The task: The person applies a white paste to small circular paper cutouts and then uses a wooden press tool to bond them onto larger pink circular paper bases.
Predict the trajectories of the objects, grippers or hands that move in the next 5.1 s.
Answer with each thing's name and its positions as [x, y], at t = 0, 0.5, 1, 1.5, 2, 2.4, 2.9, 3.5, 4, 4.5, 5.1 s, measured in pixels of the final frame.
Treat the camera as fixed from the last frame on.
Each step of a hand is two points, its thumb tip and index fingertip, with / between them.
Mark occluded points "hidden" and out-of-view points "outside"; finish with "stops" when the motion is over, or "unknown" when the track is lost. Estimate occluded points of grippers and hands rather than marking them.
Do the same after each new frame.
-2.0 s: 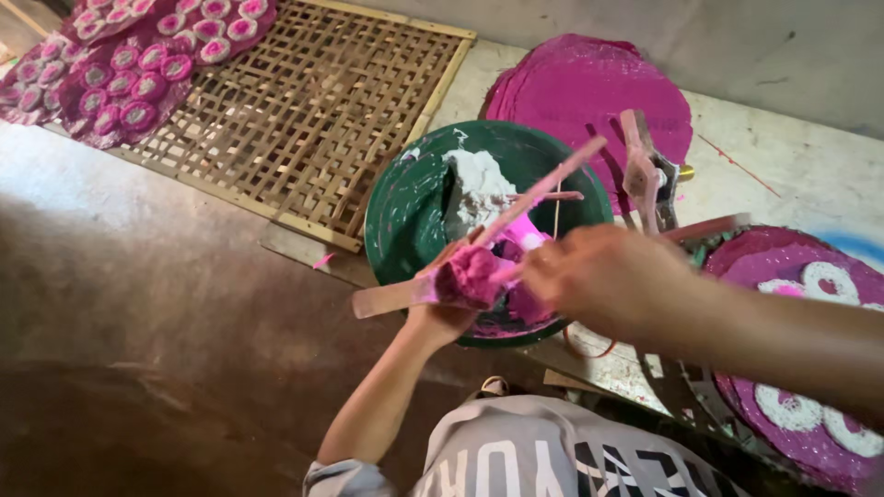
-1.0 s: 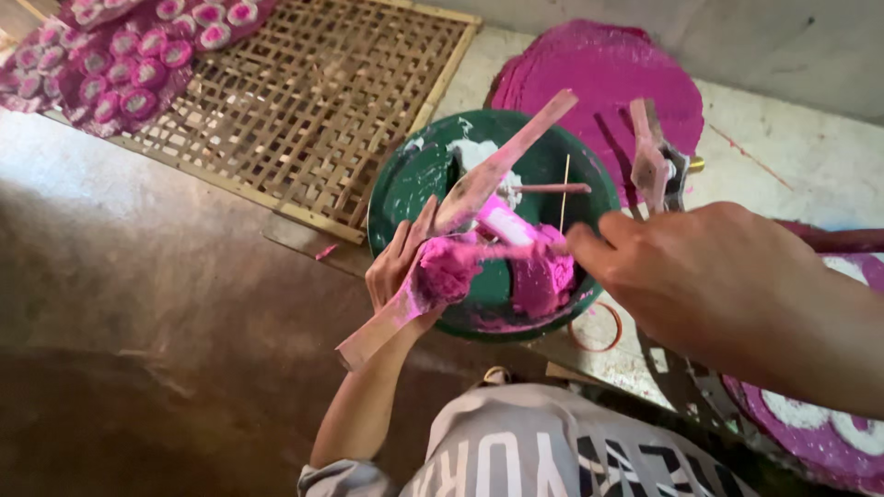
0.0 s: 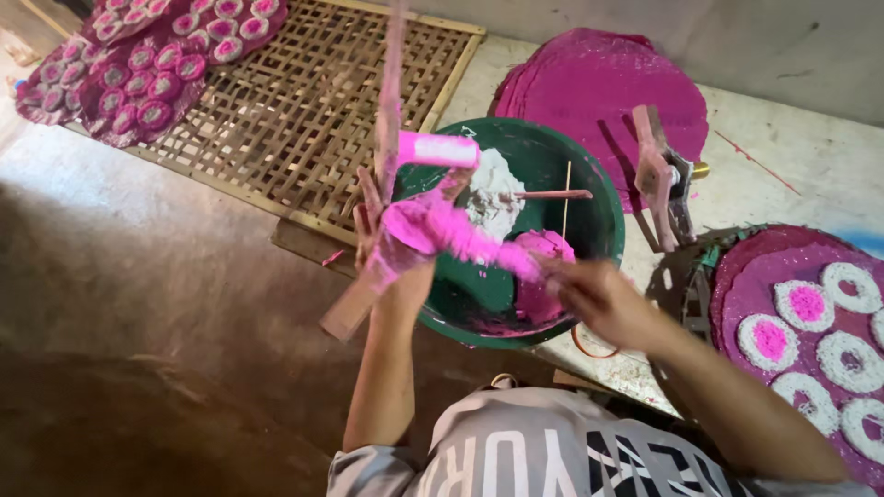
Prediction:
pink-stained wooden press: [403, 204] [364, 182] [669, 323] [765, 457] [872, 444] [792, 377] [731, 375] outside [806, 366] [821, 374] [878, 394]
wooden stick for pink paste: [532, 266] [537, 267] [557, 282] stops
left hand: [424, 216]/[393, 179] [395, 202]/[365, 183] [591, 382]/[617, 346] [769, 480]/[779, 462] [880, 496]/outside [808, 428]/[799, 387] [709, 395]/[722, 358] [754, 325]/[815, 285] [681, 288]/[703, 291] [705, 287]/[737, 293] [750, 291]/[785, 304]
right hand: [547, 288]/[526, 260] [566, 290]/[545, 259] [764, 352]/[803, 192] outside/[869, 450] outside outside outside outside [872, 386]/[839, 412] [867, 402]/[850, 442] outside

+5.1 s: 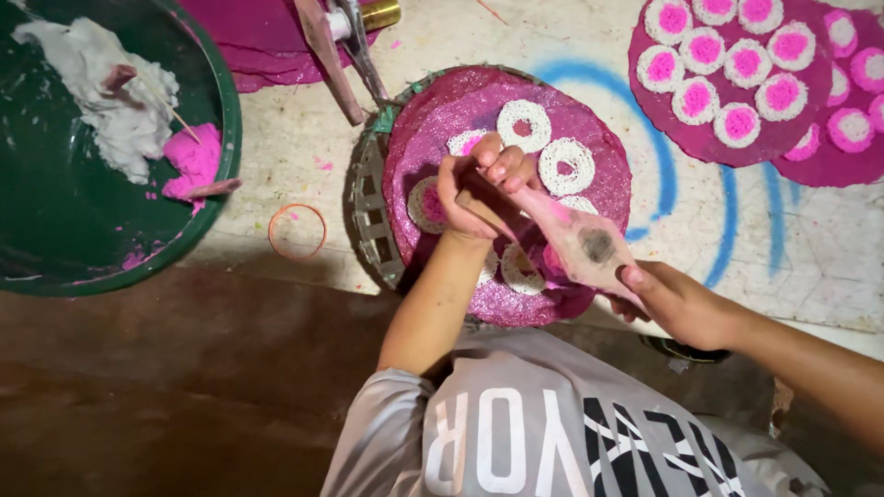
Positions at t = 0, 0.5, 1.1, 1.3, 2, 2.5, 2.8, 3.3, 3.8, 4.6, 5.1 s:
pink-stained wooden press: [573, 246] [585, 207] [553, 183] [558, 175] [621, 214] [641, 163] [597, 145] [590, 107] [556, 99] [595, 36] [567, 55]
pink mesh mat with eight dough rounds: [508, 200] [508, 200] [508, 200] [508, 200] [508, 200] [508, 200] [508, 200] [508, 200] [508, 200] [507, 221] [515, 221]
left hand: [449, 159]/[483, 168] [446, 115]/[484, 124] [432, 99]/[460, 111] [400, 72]/[466, 63] [524, 107]/[547, 131] [534, 47]/[553, 68] [494, 46]/[518, 68] outside/[508, 11] [437, 2]/[464, 27] [510, 116]/[486, 72] [391, 211]/[385, 190]
right hand: [632, 269]/[614, 302] [658, 223]/[630, 266] [612, 199]/[606, 234] [624, 202]/[588, 236] [676, 240]/[656, 281] [708, 188]/[675, 236] [653, 167]/[637, 200] [652, 122]/[631, 179] [609, 107]/[605, 154] [644, 75]/[629, 111] [592, 92]/[618, 79]

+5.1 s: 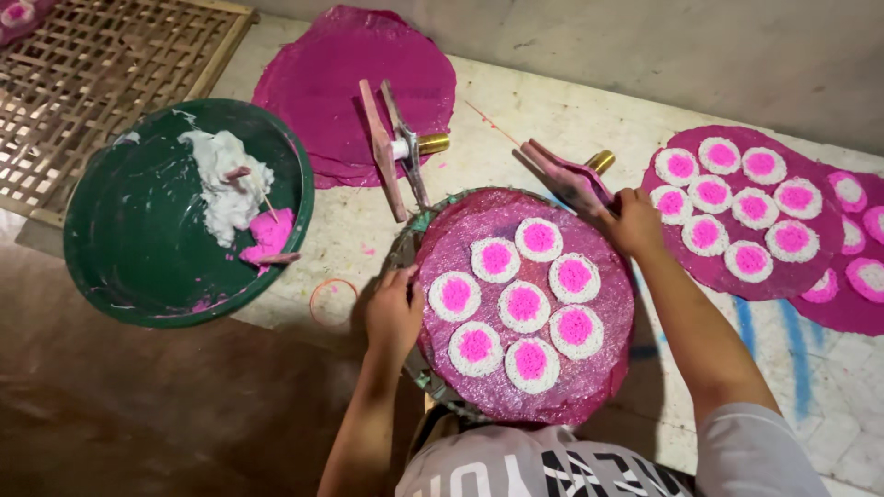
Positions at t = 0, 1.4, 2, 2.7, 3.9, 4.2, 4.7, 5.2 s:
white-stained wooden press with brass nozzle: [395, 149] [395, 149] [395, 149] [395, 149] [403, 116] [462, 88] [595, 269] [507, 288]
thin orange ring: [334, 304] [334, 304] [334, 304] [334, 304] [341, 290] [407, 266] [459, 266] [459, 266]
pink mesh mat with eight dough rounds: [524, 305] [565, 354] outside outside [796, 312] [744, 281] stops
left hand: [419, 283]/[416, 266] [488, 273]/[479, 263] [806, 308]/[795, 298] [675, 375]/[677, 358] [348, 314]/[346, 307] [394, 303]/[396, 296] [463, 256]/[468, 242] [421, 180]/[479, 192]
right hand: [595, 210]/[617, 201] [670, 315]/[672, 311] outside outside [395, 151]/[423, 150] [472, 128]/[448, 142] [618, 331]/[586, 331] [554, 318]/[526, 363]

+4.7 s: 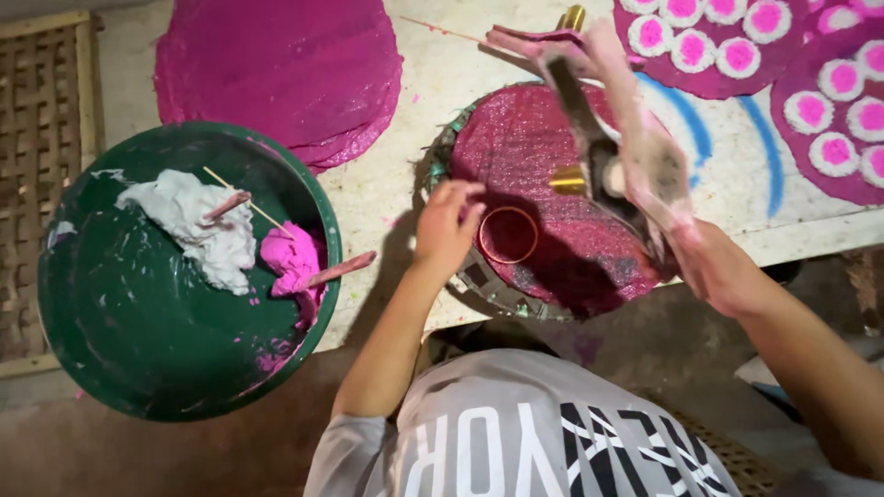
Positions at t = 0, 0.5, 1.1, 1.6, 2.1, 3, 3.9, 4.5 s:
white-stained wooden press with brass nozzle: [633, 166] [557, 230] [516, 214] [505, 199] [589, 200] [681, 205] [580, 419] [159, 373]
thin orange ring: [508, 235] [508, 235] [508, 235] [508, 235] [508, 235] [513, 192] [501, 191] [501, 191]
left hand: [481, 209]/[479, 192] [422, 158]/[496, 143] [400, 171]/[432, 177] [391, 149]/[424, 160] [449, 168]/[491, 160] [558, 247]/[542, 147] [492, 241]/[484, 190] [223, 435]/[227, 411]
right hand: [687, 224]/[640, 232] [611, 236]/[596, 291] [558, 209]/[583, 252] [545, 205]/[549, 217] [656, 198]/[649, 238] [697, 262]/[669, 275] [664, 471]/[681, 433] [179, 293]/[32, 297]

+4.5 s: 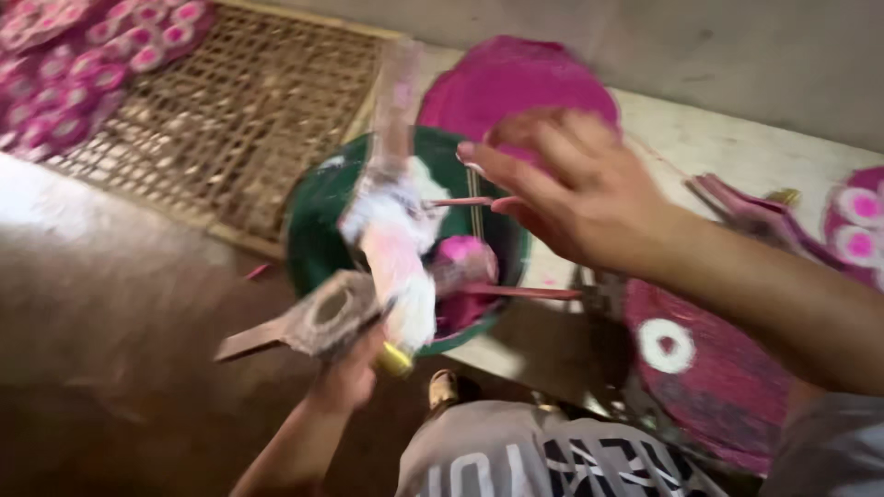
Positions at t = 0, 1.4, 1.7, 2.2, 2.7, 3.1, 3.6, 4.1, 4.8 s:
white-stained wooden press with brass nozzle: [362, 269] [320, 230] [323, 229] [320, 230] [264, 198] [354, 242] [350, 234] [338, 225] [338, 232]
wooden stick for white paste: [459, 202] [431, 237] [422, 230] [426, 249] [425, 221] [357, 252] [356, 247] [347, 246] [357, 259]
left hand: [372, 339]/[387, 324] [350, 254]/[320, 233] [356, 255]/[334, 234] [351, 254]/[323, 229] [289, 204]/[256, 178] [389, 271]/[383, 221] [376, 269]/[364, 213] [361, 253]/[347, 216] [355, 256]/[342, 210]
right hand: [514, 210]/[486, 162] [443, 245]/[449, 245] [445, 236]/[435, 239] [434, 248]/[437, 245] [451, 220]/[458, 219] [385, 280]/[379, 251] [377, 272]/[379, 263] [407, 264]/[390, 241] [400, 283]/[383, 263]

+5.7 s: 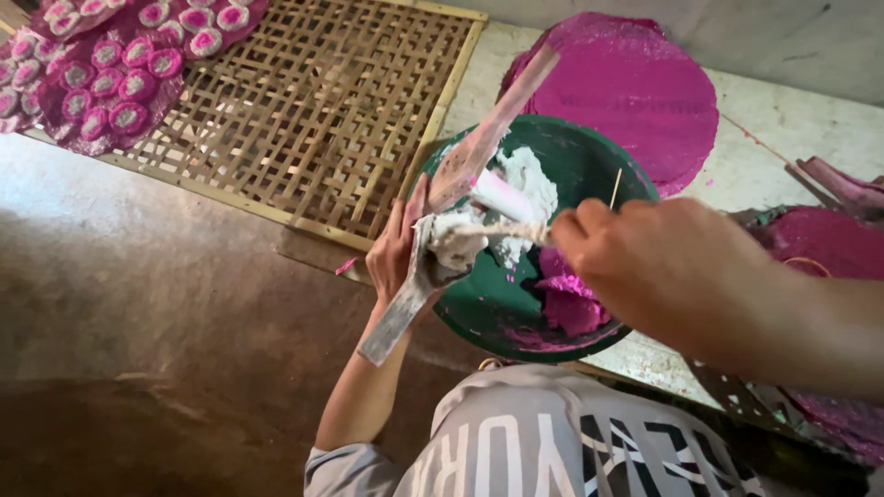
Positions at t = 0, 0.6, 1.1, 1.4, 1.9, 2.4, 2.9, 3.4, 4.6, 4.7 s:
white-stained wooden press with brass nozzle: [449, 221] [421, 210] [439, 201] [419, 185] [403, 217] [810, 376] outside outside outside outside
wooden stick for white paste: [525, 232] [534, 206] [532, 223] [494, 266] [527, 220] [557, 237] stops
thin orange ring: [805, 272] [805, 272] [805, 272] [805, 272] [805, 272] [805, 272] [805, 272] [816, 295] [804, 322] [808, 322]
dark pink mesh mat: [829, 276] [829, 276] [829, 276] [829, 276] [829, 276] [829, 276] [829, 276] outside [832, 295] [832, 295]
round woven basket stand: [808, 324] [808, 324] [808, 324] [808, 324] [808, 324] [808, 324] [808, 324] [829, 341] [822, 311] [822, 311]
left hand: [463, 247]/[417, 183] [448, 225]/[421, 193] [468, 234]/[438, 195] [439, 218]/[408, 179] [434, 266]/[421, 240] [686, 406]/[706, 355] [881, 476]/[858, 464] [791, 320]/[772, 268] [769, 354]/[778, 283] [773, 356]/[780, 284]
right hand: [623, 258]/[600, 225] [626, 250]/[570, 196] [562, 262]/[551, 235] [541, 297]/[516, 267] [552, 220]/[548, 215] outside outside outside outside outside

